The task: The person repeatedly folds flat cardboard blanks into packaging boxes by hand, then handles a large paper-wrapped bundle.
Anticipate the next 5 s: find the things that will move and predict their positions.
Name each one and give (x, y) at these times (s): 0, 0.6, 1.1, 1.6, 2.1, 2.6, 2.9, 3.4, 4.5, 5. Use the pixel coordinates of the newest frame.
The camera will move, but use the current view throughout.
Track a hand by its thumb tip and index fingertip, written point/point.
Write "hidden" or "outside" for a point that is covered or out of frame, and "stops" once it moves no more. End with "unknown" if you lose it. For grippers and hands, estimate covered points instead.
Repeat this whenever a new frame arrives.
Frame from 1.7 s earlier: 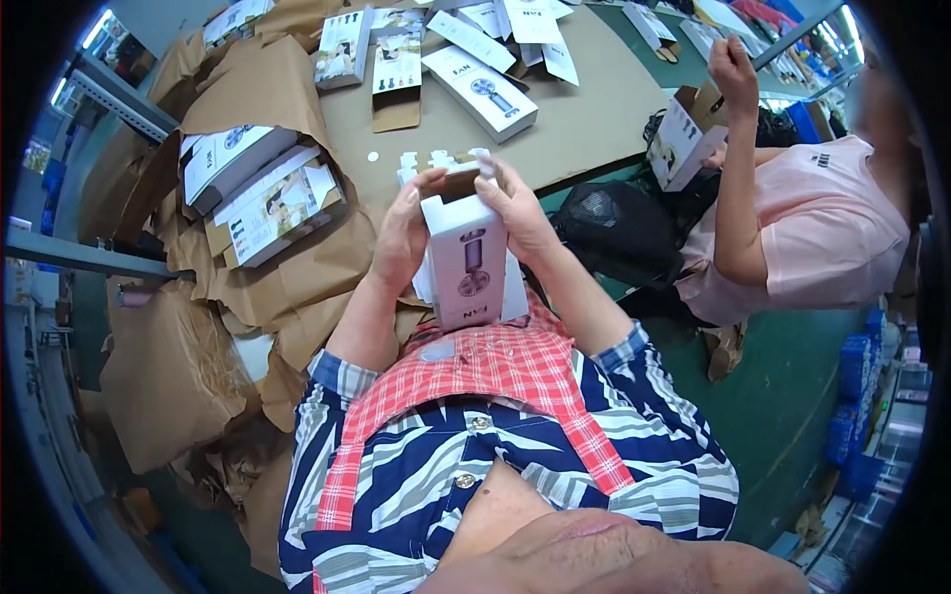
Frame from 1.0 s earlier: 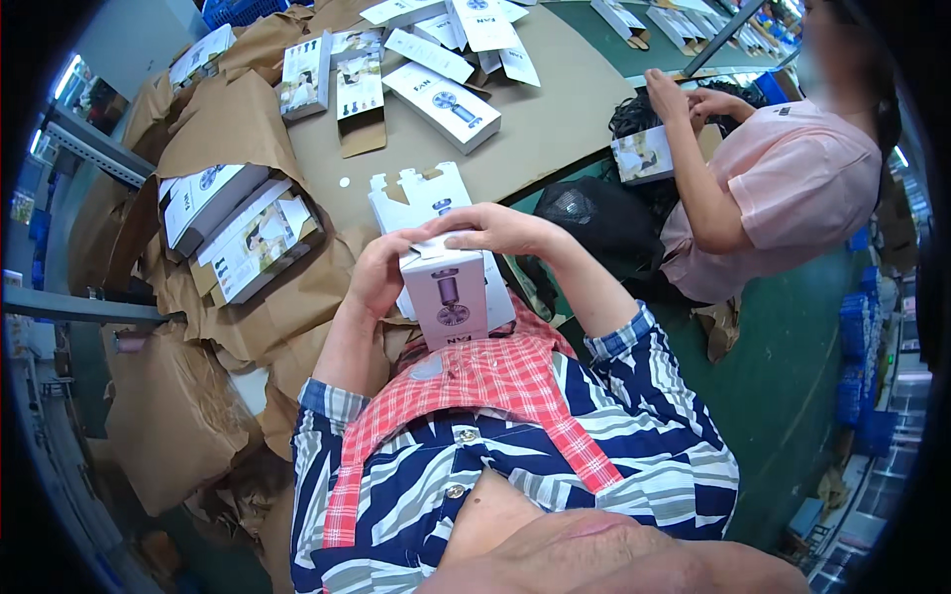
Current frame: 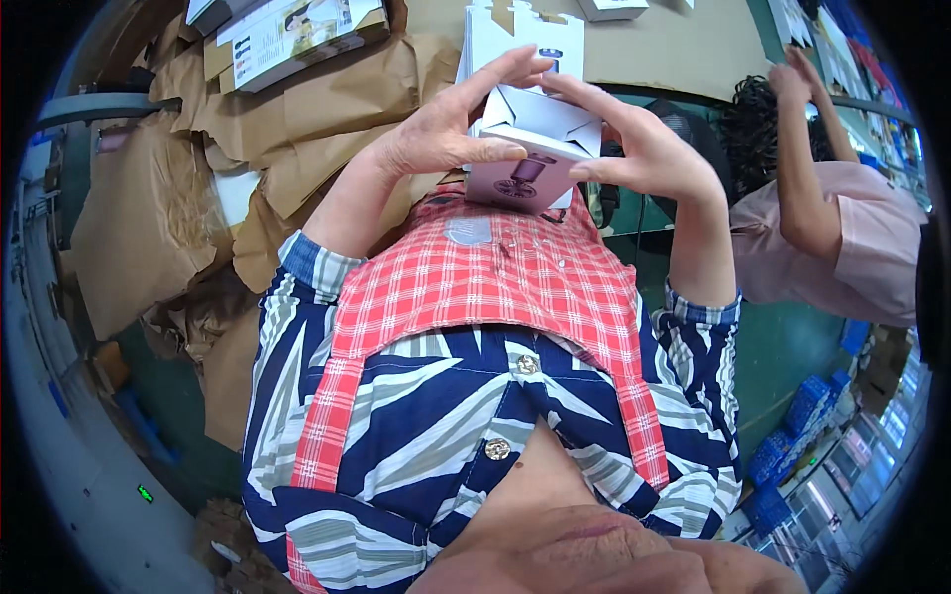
white fan packaging box: (523, 45) (523, 45) (523, 45) (523, 45) (523, 45) (547, 125) (552, 131) (544, 137) outside outside
white fan packaging box: hidden hidden hidden hidden hidden (591, 8) (591, 8) (591, 8) (531, 102) (557, 142)
left hand: (524, 163)/(535, 53) (489, 159)/(520, 118) (474, 99)/(518, 79) (498, 89)/(536, 101) (461, 26)/(444, 8) (492, 48)/(481, 17) (529, 57)/(555, 35) (522, 45)/(549, 22) (475, 22)/(452, 8) (487, 57)/(493, 38)
right hand: (575, 177)/(556, 79) (551, 210)/(555, 124) (548, 182)/(554, 113) (531, 188)/(554, 119) (637, 26)/(655, 24) (592, 90)/(590, 74) (605, 55)/(624, 25) (583, 78)/(562, 62) (606, 42)/(611, 38) (578, 93)/(568, 91)

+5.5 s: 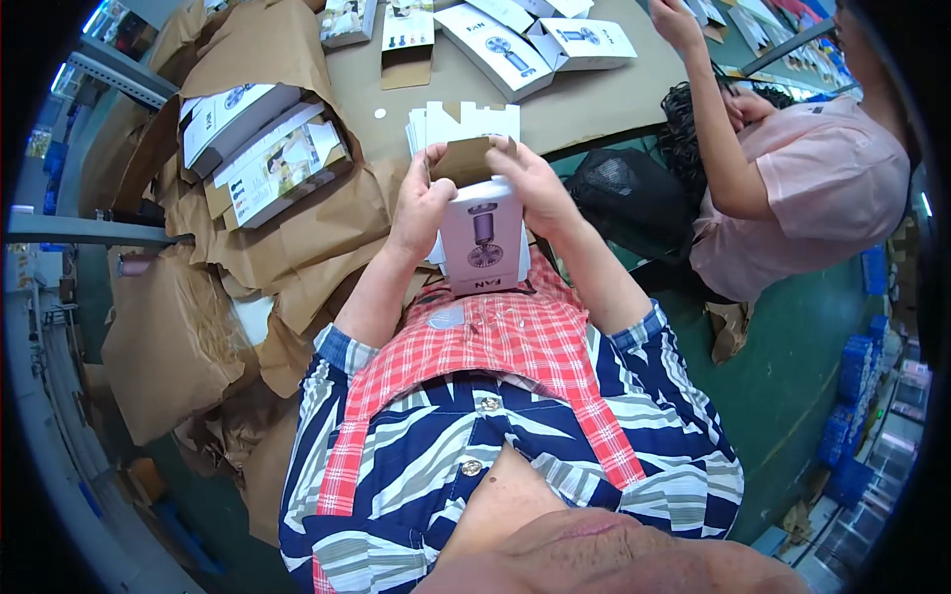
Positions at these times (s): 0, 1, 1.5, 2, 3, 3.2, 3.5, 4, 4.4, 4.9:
white fan packaging box: (480, 226) (483, 239) (492, 108) outside outside outside outside hidden hidden hidden
white fan packaging box: (467, 122) (467, 122) (467, 122) (469, 192) (480, 235) (474, 237) (462, 232) outside stops
white fan packaging box: hidden hidden hidden hidden (461, 136) (461, 136) (461, 136) (475, 196) (484, 220) (481, 224)
left hand: (447, 185)/(445, 147) (476, 242)/(466, 169) (405, 153)/(393, 120) (428, 156)/(417, 141) (451, 179)/(464, 159) (440, 191)/(453, 188) (437, 184)/(455, 177) (431, 142)/(401, 124) (437, 161)/(436, 142) (452, 176)/(449, 138)
right hand: (498, 148)/(479, 143) (487, 209)/(487, 194) (569, 101)/(558, 78) (496, 162)/(512, 132) (502, 180)/(483, 166) (484, 190)/(470, 180) (479, 216)/(461, 169) (487, 136)/(505, 123) (515, 160)/(508, 160) (503, 138)/(485, 136)

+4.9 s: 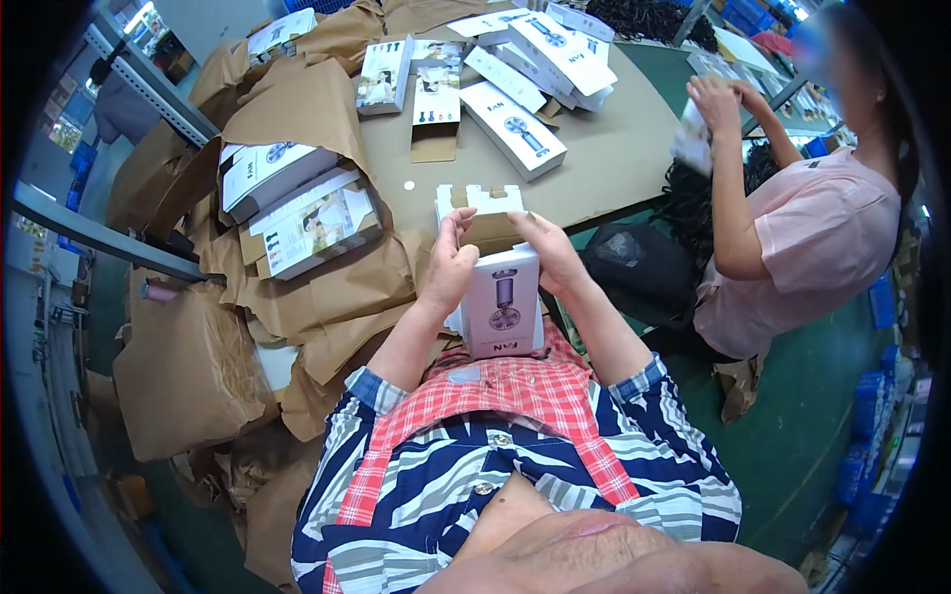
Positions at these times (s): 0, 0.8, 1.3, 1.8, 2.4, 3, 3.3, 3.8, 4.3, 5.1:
white fan packaging box: (499, 294) (515, 308) (514, 272) hidden hidden hidden hidden hidden hidden hidden
white fan packaging box: (481, 199) (481, 199) (481, 199) (482, 269) (473, 294) (473, 314) (470, 326) (472, 322) (477, 325) (525, 61)
white fan packaging box: hidden hidden hidden hidden (493, 223) (493, 223) (493, 223) (493, 223) (493, 223) (491, 274)
left hand: (475, 249)/(472, 213) (506, 261)/(520, 246) (459, 225)/(450, 196) (462, 228)/(439, 207) (457, 241)/(465, 217) (466, 261)/(477, 239) (477, 267)/(488, 250) (463, 285)/(477, 259) (474, 289)/(485, 292) (450, 217)/(429, 203)
right hand: (521, 216)/(505, 213) (529, 259)/(519, 242) (555, 218)/(540, 185) (495, 215)/(524, 185) (490, 223)/(494, 205) (513, 259)/(492, 252) (523, 295)/(488, 268) (511, 276)/(494, 253) (508, 292)/(499, 274) (495, 216)/(516, 205)

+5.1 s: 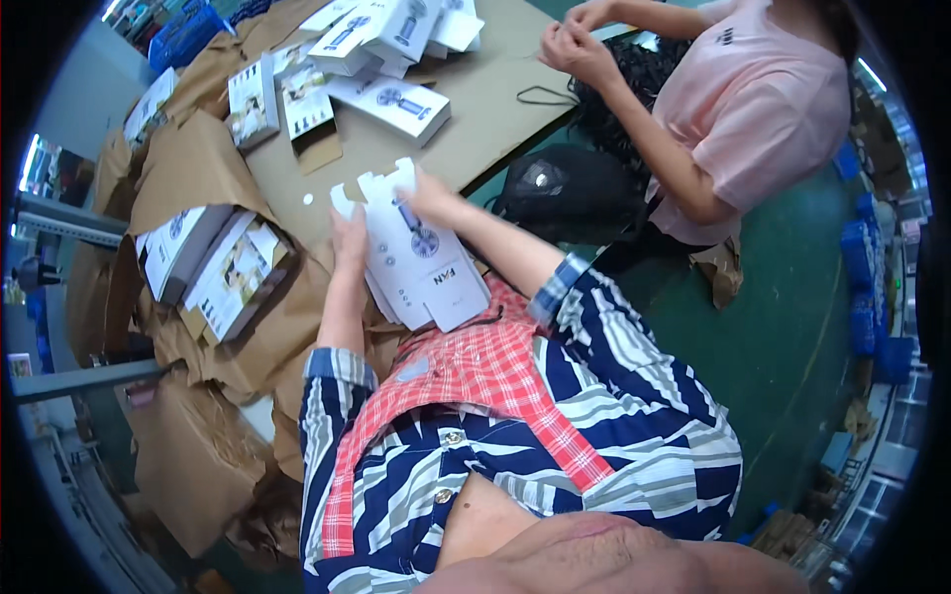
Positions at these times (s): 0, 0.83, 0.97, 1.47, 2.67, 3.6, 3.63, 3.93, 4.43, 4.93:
white fan packaging box: (416, 249) (429, 278) (434, 279) (440, 271) hidden hidden hidden hidden hidden hidden
white fan packaging box: hidden (364, 221) (364, 221) (364, 221) (399, 244) (422, 277) (423, 277) (434, 276) (374, 57) (360, 115)
white fan packaging box: hidden hidden hidden hidden hidden (380, 193) (380, 193) (380, 193) (380, 193) (405, 237)
left hand: (357, 209)/(336, 202) (406, 223)/(408, 190) (407, 227)/(395, 196) (417, 221)/(424, 196) (359, 214)/(338, 205) (375, 238)/(380, 219) (374, 242)/(379, 224) (394, 248)/(408, 238) (322, 230)/(314, 213) (355, 232)/(330, 221)
right hand: (401, 190)/(421, 170) (435, 178)/(425, 160) (430, 187)/(421, 176) (456, 198)/(436, 191) (418, 198)/(418, 168) (416, 218)/(398, 215) (418, 221)/(400, 222) (423, 239)/(405, 220) (432, 130)/(438, 119) (411, 225)/(426, 167)

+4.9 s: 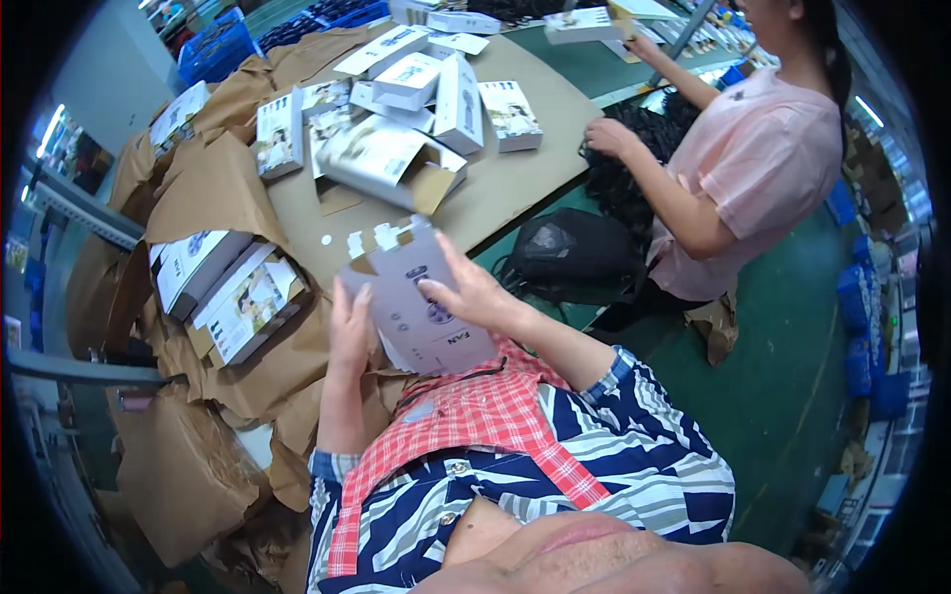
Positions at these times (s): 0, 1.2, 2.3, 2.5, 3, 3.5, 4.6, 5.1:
white fan packaging box: (419, 301) (425, 335) (426, 356) (424, 356) (460, 90) (480, 76) stops
white fan packaging box: hidden (394, 252) (394, 252) (394, 252) (421, 299) (416, 335) (436, 345) (400, 233)
left hand: (369, 289)/(343, 273) (372, 290)/(381, 255) (407, 306)/(423, 306) (410, 308)/(430, 302) (362, 258)/(344, 253) (374, 285)/(372, 265) (407, 308)/(424, 303) (323, 280)/(329, 266)
right hand: (425, 289)/(443, 232) (427, 279)/(413, 276) (448, 295)/(437, 294) (447, 302)/(429, 282) (454, 223)/(459, 212) (439, 290)/(432, 276) (442, 300)/(428, 287) (477, 212)/(468, 196)

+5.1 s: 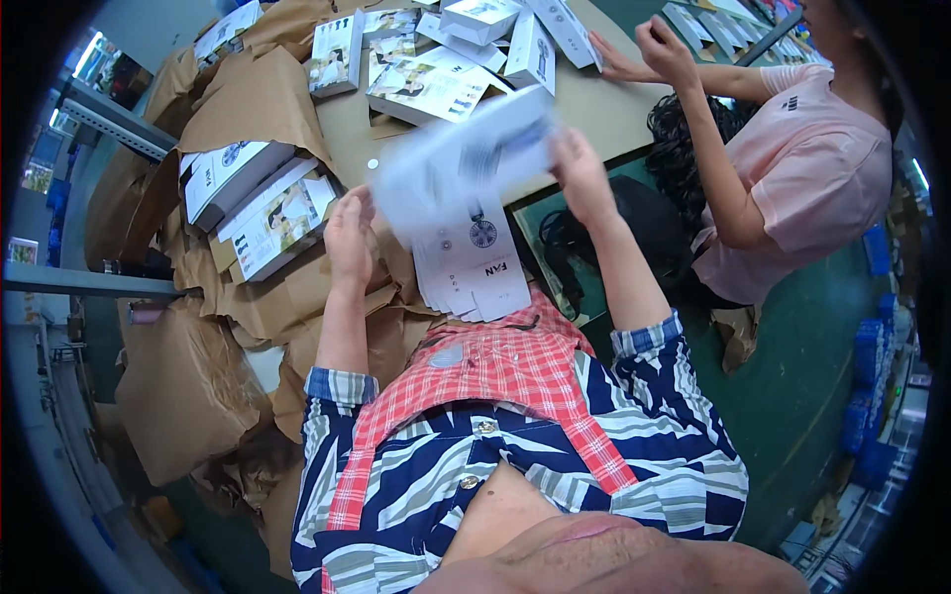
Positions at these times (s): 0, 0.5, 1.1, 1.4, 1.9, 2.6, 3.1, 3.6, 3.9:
white fan packaging box: (464, 160) (648, 43) (648, 43) (648, 43) (648, 43) hidden hidden hidden hidden
white fan packaging box: (473, 260) (469, 236) (466, 268) (477, 276) (482, 282) (490, 283) (484, 281) (495, 290) (495, 293)
left hand: (364, 201)/(373, 188) (411, 206)/(403, 186) (410, 223)/(422, 194) (435, 227)/(442, 187) (438, 234)/(461, 207) (462, 240)/(488, 231) (435, 233)/(459, 204) (454, 275)/(481, 243) (449, 271)/(474, 240)
right hand: (540, 159)/(532, 142) (471, 209)/(499, 169) (457, 204)/(450, 186) (482, 216)/(466, 199) (490, 231)/(465, 225) (497, 240)/(488, 221) (497, 229)/(490, 232) (500, 259)/(495, 254) (501, 270)/(499, 260)

